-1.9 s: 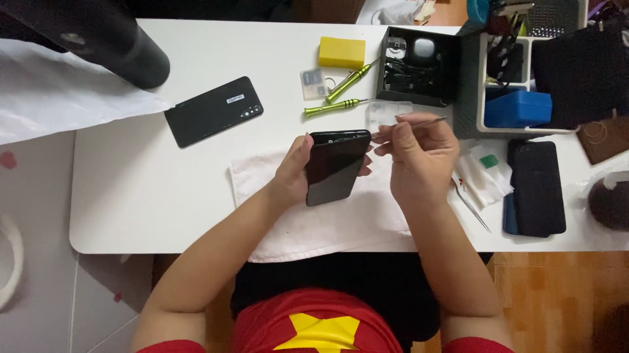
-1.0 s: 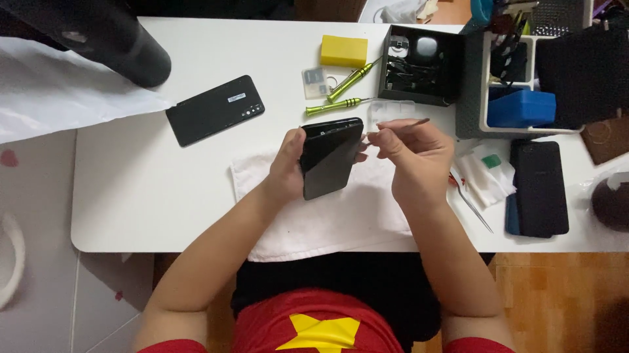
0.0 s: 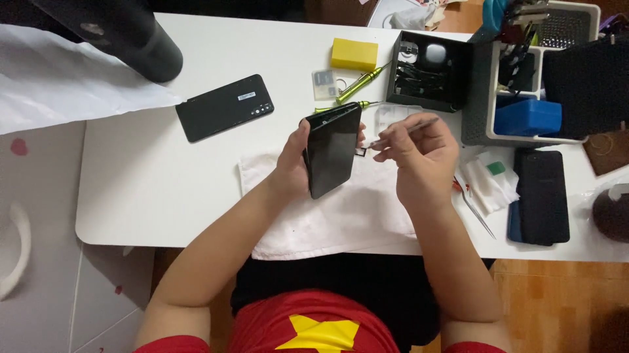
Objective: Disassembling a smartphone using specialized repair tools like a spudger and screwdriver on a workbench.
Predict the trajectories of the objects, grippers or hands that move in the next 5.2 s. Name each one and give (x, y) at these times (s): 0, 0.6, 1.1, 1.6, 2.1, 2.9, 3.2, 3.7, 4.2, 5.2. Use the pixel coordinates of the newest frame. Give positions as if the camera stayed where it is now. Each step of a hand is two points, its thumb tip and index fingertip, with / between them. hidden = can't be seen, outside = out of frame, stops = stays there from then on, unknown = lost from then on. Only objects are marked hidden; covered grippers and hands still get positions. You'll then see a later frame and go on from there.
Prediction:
partly disassembled black smartphone: (331, 149) (355, 154) (356, 159) (354, 166) (358, 176) (358, 169) (361, 170) (360, 148) (356, 152) (342, 134)
thin metal spudger: (405, 132) (450, 167) (450, 167) (450, 167) (450, 167) (450, 167) (450, 167) (450, 167) (437, 136) (401, 163)
left hand: (306, 109)/(352, 121) (377, 190)/(365, 126) (376, 189)/(358, 131) (379, 196)/(354, 136) (384, 209)/(362, 143) (387, 217)/(395, 177) (384, 213)/(397, 195) (379, 188)/(370, 92) (373, 198)/(358, 87) (366, 172)/(324, 73)
right hand: (396, 127)/(398, 127) (382, 148)/(373, 120) (379, 148)/(368, 124) (377, 150)/(366, 135) (390, 136)/(355, 136) (367, 134)/(339, 149) (385, 139)/(365, 142) (354, 151)/(364, 108) (440, 122)/(398, 136) (398, 152)/(374, 168)

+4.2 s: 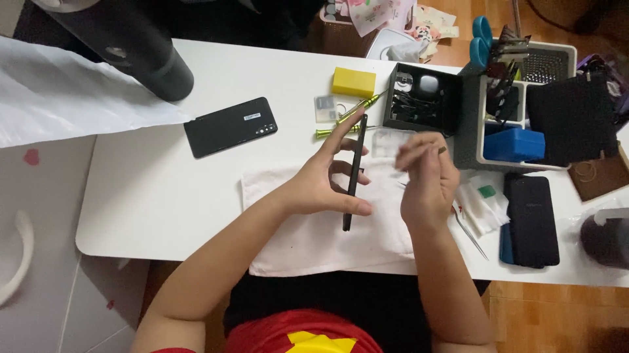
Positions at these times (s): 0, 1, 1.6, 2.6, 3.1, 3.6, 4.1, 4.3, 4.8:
partly disassembled black smartphone: (356, 173) (343, 156) (328, 141) (332, 149) (329, 148) (321, 144) (325, 146) (327, 146) (341, 166)
thin metal spudger: (430, 160) (397, 184) (392, 193) (374, 216) (371, 217) (372, 218) (372, 220) (373, 222) (415, 202)
left hand: (371, 217)/(358, 113) (365, 192)/(326, 99) (352, 164)/(301, 95) (339, 145)/(309, 118) (337, 146)/(307, 115) (339, 158)/(290, 110) (339, 155)/(297, 111) (340, 156)/(301, 108) (369, 204)/(317, 105)
right hand: (434, 148)/(395, 159) (394, 174)/(372, 188) (396, 186)/(371, 196) (358, 230)/(355, 204) (363, 235)/(358, 208) (368, 244)/(362, 211) (363, 243)/(360, 213) (365, 245)/(362, 214) (434, 211)/(411, 198)

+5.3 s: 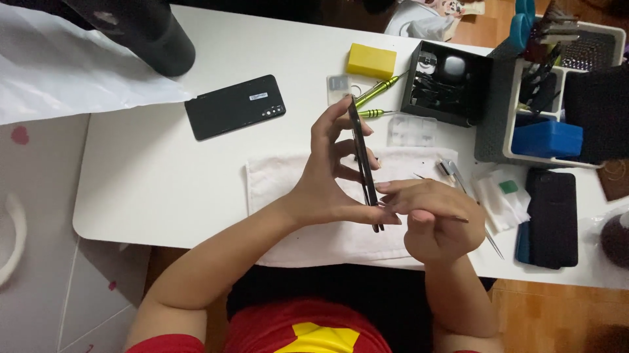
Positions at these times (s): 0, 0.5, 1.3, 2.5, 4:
partly disassembled black smartphone: (366, 164) (361, 160) (361, 162) (386, 171) (400, 225)
thin metal spudger: (428, 213) (424, 217) (418, 207) hidden (499, 235)
left hand: (391, 225)/(350, 102) (387, 222)/(345, 104) (387, 226)/(348, 115) (392, 215)/(388, 115) (393, 246)/(403, 237)
right hand: (424, 211)/(404, 204) (417, 215)/(398, 209) (414, 205)/(394, 201) (427, 131)/(416, 122) (394, 252)/(403, 254)

